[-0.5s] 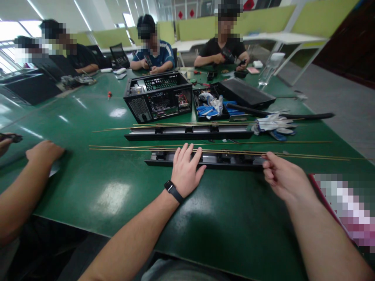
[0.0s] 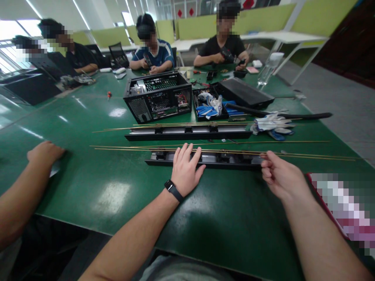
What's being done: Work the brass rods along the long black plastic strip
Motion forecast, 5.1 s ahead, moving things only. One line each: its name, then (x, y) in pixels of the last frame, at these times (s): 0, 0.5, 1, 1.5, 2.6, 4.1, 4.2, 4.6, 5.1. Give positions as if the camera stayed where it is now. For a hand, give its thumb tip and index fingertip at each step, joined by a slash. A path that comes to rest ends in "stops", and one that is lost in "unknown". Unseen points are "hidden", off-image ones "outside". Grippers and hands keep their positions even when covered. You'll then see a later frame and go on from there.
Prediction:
thin brass rod: (223, 152) (227, 152) (227, 153) (229, 154) stops

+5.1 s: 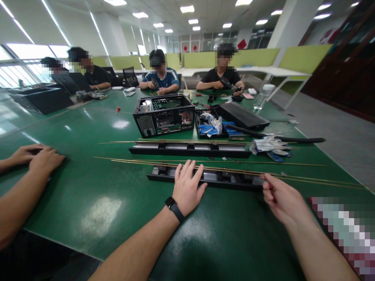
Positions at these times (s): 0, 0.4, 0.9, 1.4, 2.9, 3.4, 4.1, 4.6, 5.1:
thin brass rod: (231, 171) (232, 171) (233, 172) (234, 171) (237, 172) (238, 172) (241, 172) stops
right hand: (259, 169)/(263, 176) (263, 169)/(266, 177) (261, 168)/(263, 176) (264, 168)/(267, 176) stops

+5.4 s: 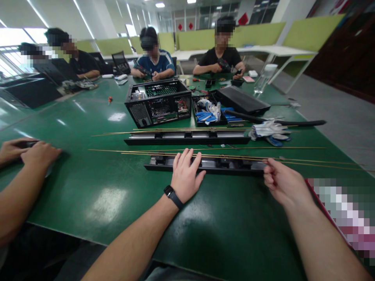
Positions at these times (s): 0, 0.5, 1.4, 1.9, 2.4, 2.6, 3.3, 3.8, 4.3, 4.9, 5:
thin brass rod: (241, 158) (241, 159) (245, 158) (245, 159) (249, 158) (249, 158) (250, 158) (253, 159) stops
right hand: (262, 154)/(265, 161) (263, 155)/(266, 162) (267, 156)/(269, 161) (261, 154)/(266, 161) (268, 157)/(269, 161) (265, 158)/(266, 160) (262, 155)/(265, 160) (269, 159)/(270, 160) (266, 160)/(266, 161) stops

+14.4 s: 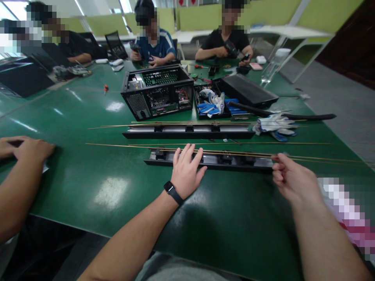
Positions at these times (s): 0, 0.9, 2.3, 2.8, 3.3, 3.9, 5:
right hand: (272, 150)/(274, 157) (273, 156)/(276, 158) (272, 156)/(276, 158) (277, 156)/(280, 159) (271, 152)/(275, 158) (277, 155)/(282, 158) (277, 156)/(280, 158)

